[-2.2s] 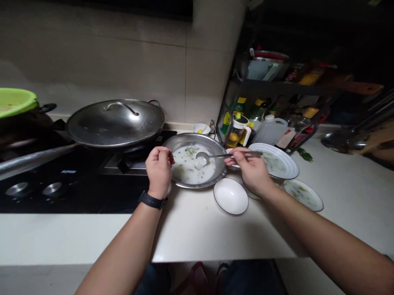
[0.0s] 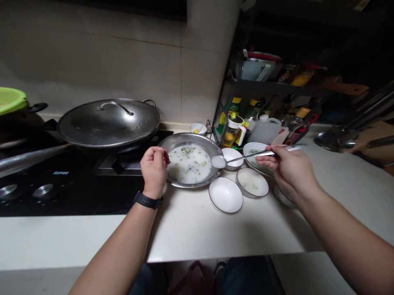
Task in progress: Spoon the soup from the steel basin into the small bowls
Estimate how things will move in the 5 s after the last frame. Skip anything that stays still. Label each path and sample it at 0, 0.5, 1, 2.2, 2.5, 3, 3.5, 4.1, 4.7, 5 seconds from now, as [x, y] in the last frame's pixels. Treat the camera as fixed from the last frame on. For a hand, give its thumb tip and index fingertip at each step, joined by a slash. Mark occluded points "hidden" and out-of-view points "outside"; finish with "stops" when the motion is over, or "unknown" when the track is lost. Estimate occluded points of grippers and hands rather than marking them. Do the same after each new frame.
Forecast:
long steel ladle: [251, 156] [208, 164] hidden [291, 167] [250, 153] [206, 167] [300, 184] [291, 186] [282, 161] [237, 155]
right hand: [268, 146]/[270, 147] [219, 179]/[210, 177] unknown

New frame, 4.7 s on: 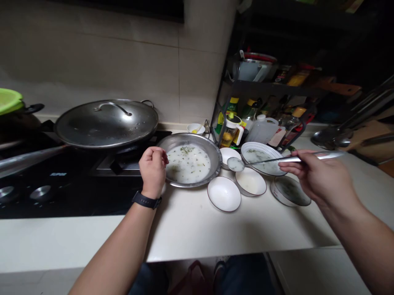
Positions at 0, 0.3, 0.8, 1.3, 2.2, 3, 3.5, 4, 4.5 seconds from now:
long steel ladle: [278, 160] [235, 154] [213, 161] [296, 187] [295, 175] [211, 159] [271, 168] [287, 191] [289, 185]
right hand: [294, 151]/[294, 154] [245, 142]/[246, 147] [231, 183]/[217, 182] [304, 189]/[292, 189] [311, 170]/[311, 169] [219, 163]/[214, 163] [279, 171]/[268, 169] [291, 195]/[287, 193] [302, 180]/[304, 180]

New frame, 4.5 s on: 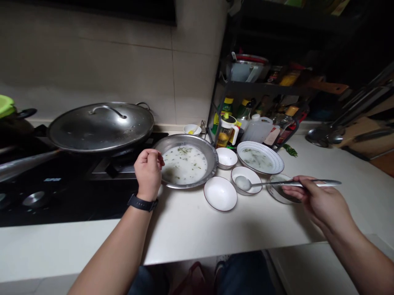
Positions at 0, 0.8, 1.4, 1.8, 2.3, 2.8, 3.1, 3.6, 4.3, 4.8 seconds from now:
long steel ladle: [283, 183] [219, 156] [254, 169] [286, 186] [279, 183] [266, 160] [223, 156] [240, 171] [283, 189] [271, 165]
right hand: [296, 177]/[297, 178] [228, 146]/[228, 151] [261, 176]/[252, 173] [293, 188]/[284, 188] [292, 173]/[293, 178] [279, 149]/[280, 153] [232, 144]/[232, 150] [251, 184]/[241, 180] [295, 184]/[289, 187] [284, 156]/[287, 159]

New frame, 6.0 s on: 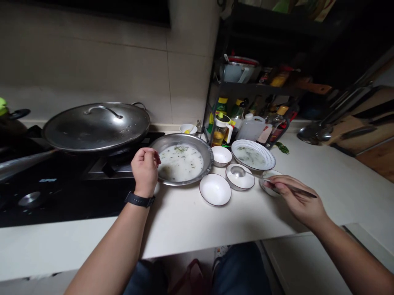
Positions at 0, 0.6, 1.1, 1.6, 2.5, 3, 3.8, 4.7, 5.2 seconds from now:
long steel ladle: [271, 183] [259, 158] [213, 165] [229, 134] [240, 128] [239, 130] [240, 137] [232, 170] [222, 160]
small brown-rimmed bowl of soup with greens: [271, 183] [271, 183] [271, 183] [271, 183] [284, 188] [284, 192] [261, 226] [193, 216] [191, 207]
left hand: [153, 152]/[155, 154] [153, 151]/[156, 154] [160, 153]/[162, 157] [298, 217]/[272, 183] [292, 194]/[276, 173] [294, 200]/[276, 176] [268, 248]/[245, 204] [196, 230]/[181, 197] [195, 223]/[179, 189]
right hand: [277, 185]/[270, 184] [270, 148]/[272, 154] [225, 173]/[216, 173] [231, 120]/[232, 126] [242, 114]/[242, 120] [238, 120]/[236, 124] [246, 120]/[244, 127] [242, 173]/[232, 174] [233, 156]/[226, 155]

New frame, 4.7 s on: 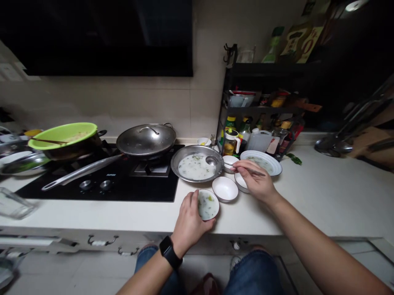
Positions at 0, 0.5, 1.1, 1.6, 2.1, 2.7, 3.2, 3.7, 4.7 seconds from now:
long steel ladle: [233, 166] [227, 161] [229, 160] [229, 178] [226, 176] [230, 160] [219, 164] [222, 163] [226, 163]
small brown-rimmed bowl of soup with greens: [207, 206] [205, 199] [205, 196] stops
left hand: [209, 217]/[198, 190] [208, 212]/[196, 185] [210, 212]/[196, 182] [175, 155]/[172, 151] [174, 157]/[172, 154] [176, 158]/[175, 155] [176, 158]/[179, 155] [170, 151]/[166, 149] [171, 153]/[174, 154]
right hand: [238, 167]/[233, 169] [234, 158]/[230, 157] [237, 158]/[234, 157] [238, 176]/[232, 179] [229, 164]/[230, 172] [234, 151]/[236, 153] [226, 169]/[221, 168] [229, 171]/[222, 167] [239, 162]/[235, 164]

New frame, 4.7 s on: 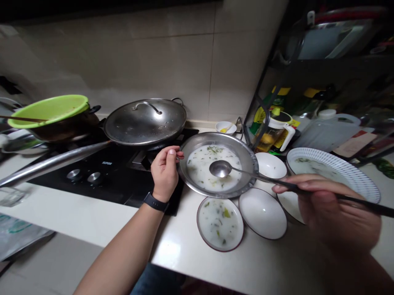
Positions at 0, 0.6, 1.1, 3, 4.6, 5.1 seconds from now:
long steel ladle: [277, 182] [271, 209] [272, 199] [271, 201] [256, 191] [272, 217]
right hand: [316, 190]/[305, 193] [288, 201]/[278, 211] [286, 178]/[284, 186] [282, 181]/[279, 193] [270, 211]/[255, 206] [300, 216]/[289, 225]

